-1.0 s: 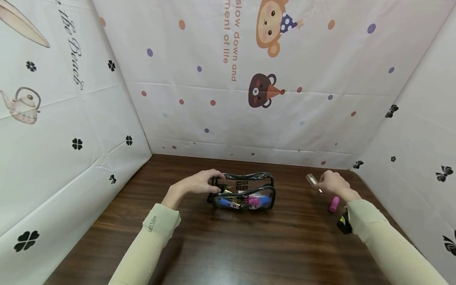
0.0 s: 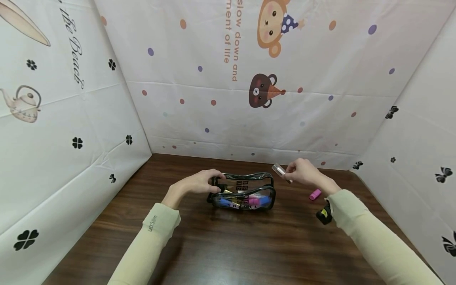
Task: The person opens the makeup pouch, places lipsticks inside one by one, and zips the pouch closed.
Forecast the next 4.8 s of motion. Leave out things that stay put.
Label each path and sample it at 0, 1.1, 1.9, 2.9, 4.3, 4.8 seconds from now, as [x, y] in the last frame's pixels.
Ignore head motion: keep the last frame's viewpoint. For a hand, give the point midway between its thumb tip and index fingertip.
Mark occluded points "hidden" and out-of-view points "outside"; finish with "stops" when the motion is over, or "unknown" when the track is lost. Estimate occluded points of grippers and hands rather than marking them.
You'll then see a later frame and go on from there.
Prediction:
silver lipstick: [281, 173] [252, 197] stops
pink lipstick: [315, 194] hidden [294, 173] [286, 166] [285, 175] [295, 185]
right hand: [288, 179] [267, 170] [304, 183] [291, 170] [291, 174] [303, 190]

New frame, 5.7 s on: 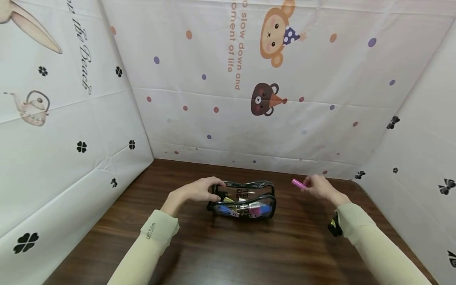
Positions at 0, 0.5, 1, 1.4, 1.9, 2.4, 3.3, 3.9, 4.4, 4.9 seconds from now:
pink lipstick: [299, 184] [296, 179] [287, 175] [276, 174] [258, 181] [251, 188] [260, 199] stops
right hand: [306, 192] [302, 186] [293, 182] [281, 181] [264, 187] [256, 192] [278, 205] stops

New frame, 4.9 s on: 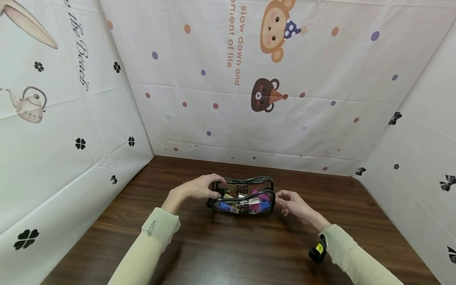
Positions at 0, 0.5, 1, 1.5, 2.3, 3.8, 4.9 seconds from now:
left hand: [224, 191] [224, 191] [225, 191] [225, 192] [250, 196] stops
right hand: [277, 201] [277, 203] [277, 202] [279, 204] [279, 202] [276, 187] [277, 188]

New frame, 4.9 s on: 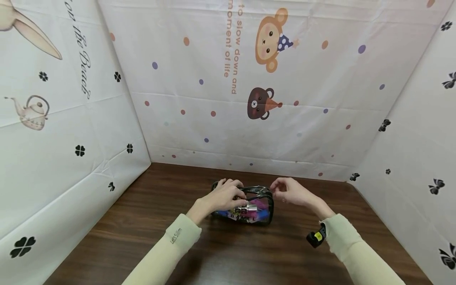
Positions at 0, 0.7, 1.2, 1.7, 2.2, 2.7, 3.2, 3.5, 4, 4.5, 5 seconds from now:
left hand: [249, 204] [257, 198] [264, 199] [265, 199] [262, 199] [256, 199] [249, 199] [244, 198] [238, 197] [230, 196] [223, 194]
right hand: [273, 193] [270, 200] [269, 201] [269, 201] [268, 199] [268, 201] [269, 201] stops

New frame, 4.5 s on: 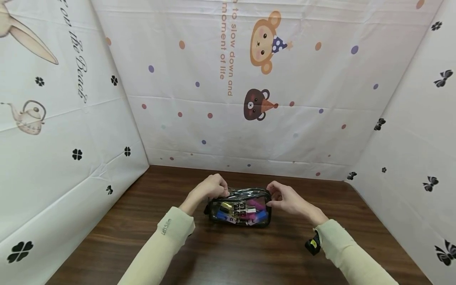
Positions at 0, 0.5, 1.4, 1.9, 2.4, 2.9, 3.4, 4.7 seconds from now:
left hand: [228, 197] [221, 195] [211, 194] [212, 192] [214, 191] [214, 191] [213, 190] [208, 202]
right hand: [268, 201] [269, 200] [274, 199] [238, 190] [222, 193] stops

